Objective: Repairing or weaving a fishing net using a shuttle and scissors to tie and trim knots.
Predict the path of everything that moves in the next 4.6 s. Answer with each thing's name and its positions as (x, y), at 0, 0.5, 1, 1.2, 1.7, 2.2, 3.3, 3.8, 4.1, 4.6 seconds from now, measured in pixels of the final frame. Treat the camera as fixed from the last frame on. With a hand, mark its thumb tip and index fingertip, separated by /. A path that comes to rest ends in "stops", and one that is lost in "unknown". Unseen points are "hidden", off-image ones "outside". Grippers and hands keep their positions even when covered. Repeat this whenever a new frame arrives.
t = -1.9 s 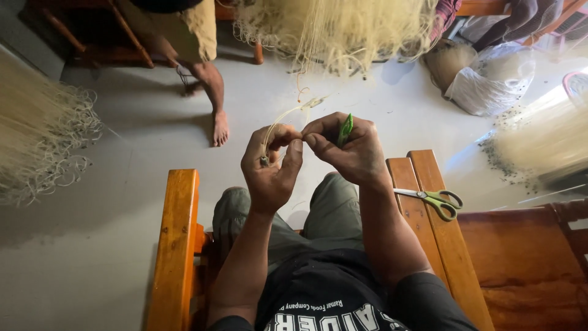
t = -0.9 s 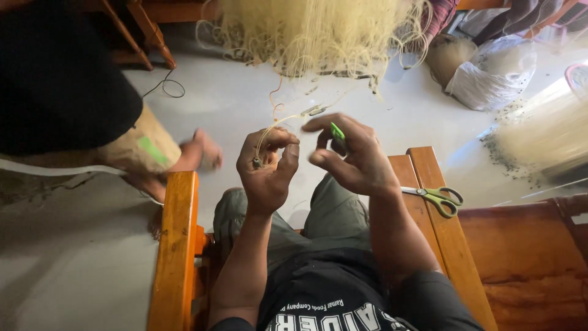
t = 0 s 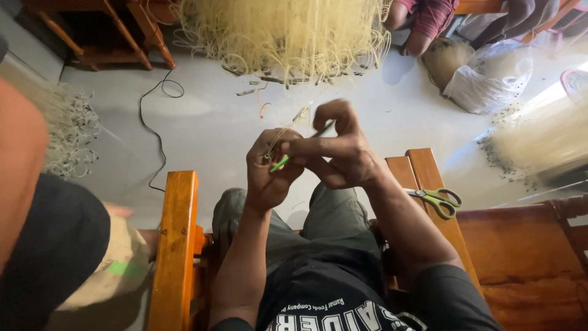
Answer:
green netting shuttle: (301, 147) (304, 218) (317, 141) (319, 135) (387, 199) (320, 147) (348, 124) (293, 120) (332, 158) (402, 211)
cream fishing net with weighted edge cord: (292, 123) (289, 111) (290, 106) (291, 109) (284, 109) (288, 114) (277, 90) (294, 90) (305, 97) (303, 105)
left hand: (305, 154)/(294, 140) (301, 142)/(291, 134) (300, 137)/(288, 131) (307, 140)/(295, 132) (299, 137)/(289, 133) (303, 144)/(290, 139) (261, 117)/(261, 125) (283, 117)/(280, 122) (306, 118)/(306, 125) (311, 130)/(304, 134)
right hand: (297, 158)/(290, 149) (285, 239)/(280, 242) (321, 145)/(319, 136) (328, 137)/(325, 126) (392, 205)/(396, 196) (305, 154)/(300, 163) (323, 130)/(316, 130) (301, 125)/(302, 102) (339, 149)/(332, 140) (398, 216)/(381, 211)

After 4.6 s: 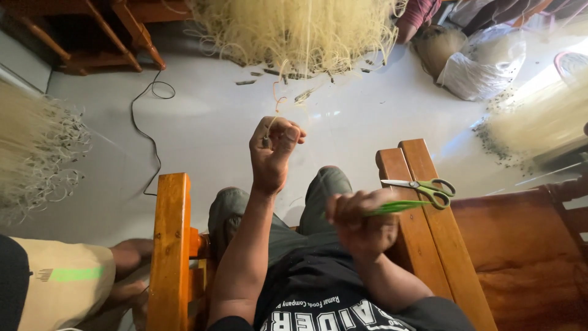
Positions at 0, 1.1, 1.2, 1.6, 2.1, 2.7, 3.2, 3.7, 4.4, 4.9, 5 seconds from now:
green netting shuttle: (390, 208) (351, 128) (347, 122) (288, 123) (425, 199) (347, 171) (342, 167) (313, 245) (296, 257) (300, 244) (286, 252)
cream fishing net with weighted edge cord: (287, 104) (277, 101) (277, 100) (295, 97) (299, 95) (301, 100) (296, 102) (252, 113) (262, 106) (270, 108) (269, 108)
left hand: (296, 129)/(290, 133) (267, 123)/(266, 132) (267, 122)/(265, 133) (288, 120)/(285, 120) (295, 118)/(298, 125) (317, 130)/(302, 130) (288, 115)/(292, 116) (252, 153)/(251, 141) (248, 146)/(254, 132) (278, 147)/(266, 135) (292, 152)/(273, 135)
right hand: (387, 213)/(369, 209) (323, 137)/(320, 131) (319, 131)/(317, 123) (286, 138)/(292, 108) (417, 206)/(399, 190) (350, 184)/(331, 187) (344, 176)/(326, 176) (316, 247)/(294, 241) (304, 254)/(282, 248) (308, 247)/(294, 236) (301, 253)/(286, 245)

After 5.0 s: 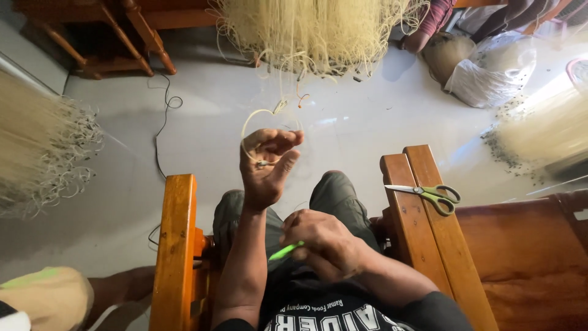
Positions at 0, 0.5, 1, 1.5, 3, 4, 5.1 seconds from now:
green netting shuttle: (287, 251) (352, 112) (295, 142) (292, 225) (291, 206) (281, 240) (303, 246)
cream fishing net with weighted edge cord: (273, 111) (267, 115) (277, 118) (264, 105) (266, 105) (267, 119) (245, 109)
left hand: (295, 155)/(276, 138) (293, 155)/(269, 132) (304, 162)/(286, 140) (268, 152)/(264, 129) (269, 138)/(260, 122) (264, 154)/(263, 143) (253, 140)/(250, 125)
right hand: (301, 253)/(286, 244) (317, 117)/(313, 118) (285, 153)/(273, 142) (299, 235)/(285, 232) (287, 211)/(270, 196) (288, 239)/(271, 231) (293, 243)/(279, 237)

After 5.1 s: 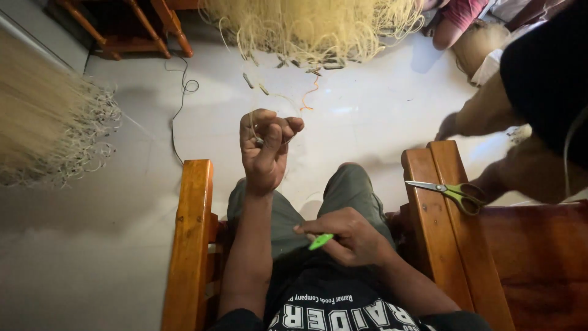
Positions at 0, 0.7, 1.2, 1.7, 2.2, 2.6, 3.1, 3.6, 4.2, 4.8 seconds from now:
green netting shuttle: (321, 242) (314, 243) (352, 121) (298, 97) (467, 105) (366, 129) (317, 192) (319, 174) (308, 188) (286, 215)
cream fishing net with weighted edge cord: (266, 97) (280, 101) (292, 111) (302, 84) (315, 54) (296, 57) (289, 72) (284, 71) (287, 77) (271, 74)
left hand: (273, 129)/(271, 114) (300, 132)/(288, 121) (274, 119)/(289, 129) (308, 104)/(310, 100) (308, 64)/(315, 81) (278, 64)/(289, 80) (275, 85)/(292, 99) (258, 85)/(269, 75) (253, 100)/(264, 113) (264, 120)/(257, 118)
right hand: (310, 239)/(296, 231) (310, 261)/(285, 220) (334, 123)/(336, 113) (312, 101)/(307, 81) (444, 109)/(465, 96) (356, 142)/(353, 133) (309, 198)/(304, 200) (316, 183)/(311, 181) (308, 194)/(300, 192) (293, 215)/(280, 210)

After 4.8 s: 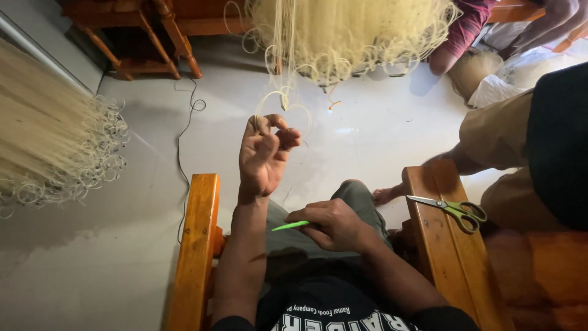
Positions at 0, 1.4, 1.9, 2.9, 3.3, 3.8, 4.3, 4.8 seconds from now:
green netting shuttle: (291, 225) (286, 139) (304, 284) (389, 145) (311, 189) (296, 225) (299, 231) (295, 242)
cream fishing net with weighted edge cord: (280, 95) (281, 116) (303, 97) (302, 98) (301, 103) (295, 111) (306, 113) (316, 110)
left hand: (273, 136)/(266, 134) (313, 146)/(288, 136) (297, 131)/(280, 130) (278, 125)/(281, 124) (301, 131)/(282, 130) (296, 137)/(280, 138) (299, 139)/(286, 142) (304, 141)/(294, 139)
right hand: (298, 225)/(286, 221) (294, 133)/(296, 138) (315, 282)/(296, 270) (370, 149)/(351, 144) (306, 192)/(292, 175) (309, 224)/(292, 214) (311, 228)/(292, 223) (306, 235)/(288, 231)

